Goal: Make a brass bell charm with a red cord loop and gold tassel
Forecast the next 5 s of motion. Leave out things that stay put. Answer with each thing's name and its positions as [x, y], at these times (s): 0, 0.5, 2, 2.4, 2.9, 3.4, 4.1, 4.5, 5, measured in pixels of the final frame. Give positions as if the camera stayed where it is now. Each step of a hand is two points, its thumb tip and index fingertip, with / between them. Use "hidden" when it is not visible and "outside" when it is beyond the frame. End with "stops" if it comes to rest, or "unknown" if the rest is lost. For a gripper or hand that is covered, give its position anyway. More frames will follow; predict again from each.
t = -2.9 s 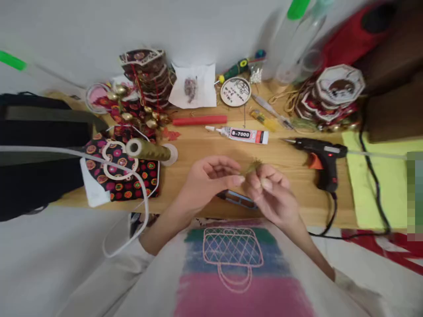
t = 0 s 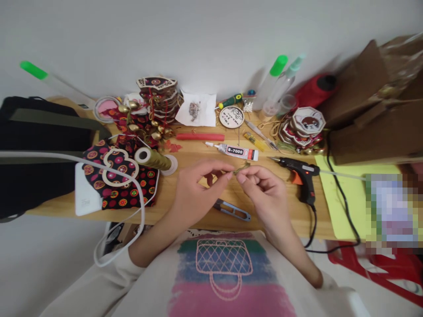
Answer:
gold thread tassel: [239, 170] [236, 170] [215, 189] [216, 200] [219, 194] [224, 186] [219, 185] [222, 176] [230, 171]
left hand: [230, 174]/[236, 173] [231, 178]/[238, 171] [221, 189]/[217, 187] [224, 193]/[222, 191] [227, 187]/[223, 185] [230, 189]/[224, 185] [226, 183]/[229, 183] [229, 172]/[231, 174] [229, 173]/[228, 178]
right hand: [239, 175]/[239, 177] [237, 174]/[238, 176] [227, 194]/[226, 197] [225, 192]/[227, 191] [228, 182]/[231, 181] [227, 183]/[232, 184] [237, 182]/[239, 185] [237, 171]/[238, 174] [231, 172]/[237, 175]

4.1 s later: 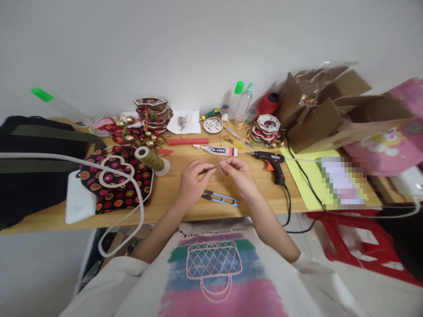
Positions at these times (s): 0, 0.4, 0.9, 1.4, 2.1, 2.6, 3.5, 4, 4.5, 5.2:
gold thread tassel: [208, 171] [210, 165] [216, 161] [218, 161] [220, 162] [220, 162] [217, 168] [213, 169] [214, 168] [209, 169]

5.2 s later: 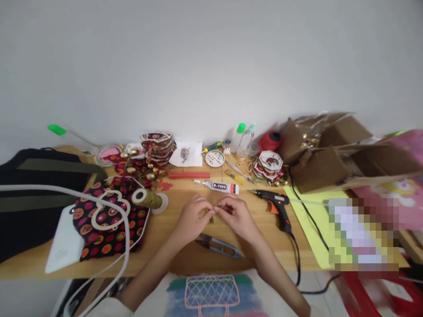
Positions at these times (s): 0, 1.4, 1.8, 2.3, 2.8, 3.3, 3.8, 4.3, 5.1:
gold thread tassel: [208, 212] [211, 206] [214, 205] [212, 205] [200, 203] [202, 205] [200, 202] [201, 202] [201, 207]
blue thread snips: [219, 247] [219, 247] [219, 247] [219, 247] [219, 247] [225, 238] [239, 227] [236, 216] [229, 230]
left hand: [213, 210]/[212, 217] [210, 206]/[211, 210] [211, 206]/[213, 210] [211, 210]/[215, 209] [206, 202]/[203, 200] [207, 203]/[202, 201] [204, 202]/[200, 199] [203, 201]/[199, 196] [203, 209]/[207, 203]
right hand: [215, 207]/[219, 213] [213, 205]/[217, 210] [216, 206]/[216, 208] [214, 208]/[214, 213] [218, 235]/[216, 216] [231, 237]/[225, 235] [238, 231]/[233, 231] [237, 209]/[227, 220] [226, 213]/[218, 236]

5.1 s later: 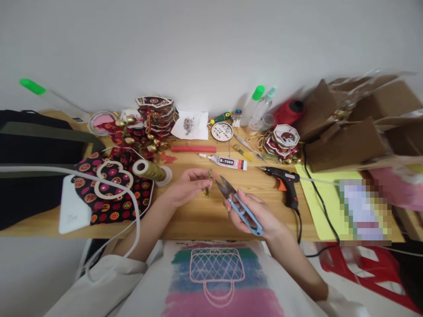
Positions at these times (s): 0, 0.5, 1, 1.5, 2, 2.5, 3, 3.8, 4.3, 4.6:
gold thread tassel: [209, 182] [209, 184] [211, 181] [213, 179] [218, 174] [220, 174] [221, 174] [221, 175] [219, 173] [216, 171]
blue thread snips: [239, 205] [235, 201] [237, 198] [238, 198] [239, 198] [242, 199] [242, 199] [242, 198] [241, 198] [243, 190]
left hand: [211, 184]/[215, 178] [212, 186]/[213, 180] [213, 183]/[214, 180] [218, 179]/[217, 179] [223, 173]/[219, 171] [224, 174]/[220, 169] [225, 174]/[221, 168] [223, 173]/[220, 168] [223, 172]/[219, 167] [220, 170]/[219, 166]
right hand: [237, 189]/[226, 210] [232, 184]/[226, 208] [233, 181]/[228, 204] [236, 181]/[228, 203] [238, 182]/[229, 202] [241, 183]/[232, 204] [241, 182]/[232, 204] [238, 182]/[233, 202] [237, 181]/[233, 200] [247, 174]/[234, 190]

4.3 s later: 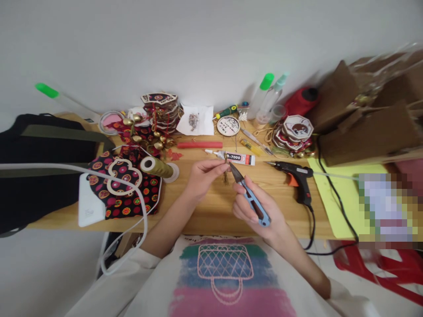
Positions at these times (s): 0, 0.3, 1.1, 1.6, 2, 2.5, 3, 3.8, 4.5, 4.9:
gold thread tassel: [225, 169] [223, 166] [204, 163] [201, 172] [199, 179] [209, 173] [213, 170] [213, 169] stops
blue thread snips: [249, 194] [252, 186] [243, 172] [221, 171] [239, 174] [241, 197] [238, 189] [238, 189] [249, 182] [245, 176]
left hand: [230, 168]/[226, 163] [227, 165]/[225, 161] [207, 164]/[203, 151] [206, 173]/[201, 159] [203, 179]/[200, 163] [213, 174]/[213, 161] [217, 170]/[216, 157] [217, 168]/[216, 155] [216, 171]/[215, 165] [217, 172]/[214, 171]
right hand: [245, 177]/[240, 196] [255, 169]/[241, 186] [245, 157]/[236, 173] [219, 156]/[215, 170] [238, 159]/[230, 174] [241, 182]/[233, 201] [234, 173]/[233, 194] [231, 176]/[233, 192] [249, 165]/[241, 183] [253, 161]/[236, 176]

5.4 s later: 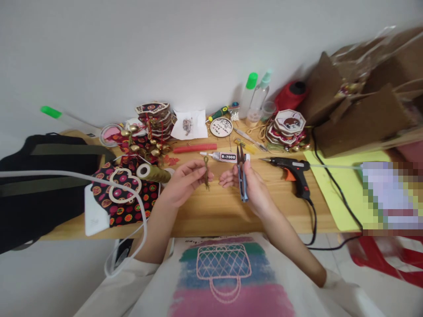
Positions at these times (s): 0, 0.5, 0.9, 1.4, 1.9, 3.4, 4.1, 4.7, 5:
gold thread tassel: [206, 172] [205, 170] [207, 170] [209, 170] [208, 171] [195, 176] [195, 183] [210, 191] [212, 192]
blue thread snips: [242, 174] [244, 178] [235, 192] [234, 190] [234, 191] [244, 180] [241, 186] [229, 183] [227, 182]
left hand: [209, 170]/[206, 169] [209, 169]/[207, 166] [210, 168]/[209, 162] [211, 170]/[211, 162] [211, 170]/[212, 162] [198, 177]/[195, 171] [195, 186]/[191, 179] [217, 191]/[211, 185] [219, 194]/[215, 189]
right hand: [246, 159]/[233, 173] [247, 162]/[235, 180] [231, 174]/[225, 196] [229, 174]/[226, 193] [228, 174]/[226, 193] [242, 164]/[237, 179] [239, 172]/[235, 190] [229, 171]/[220, 187] [223, 174]/[218, 185]

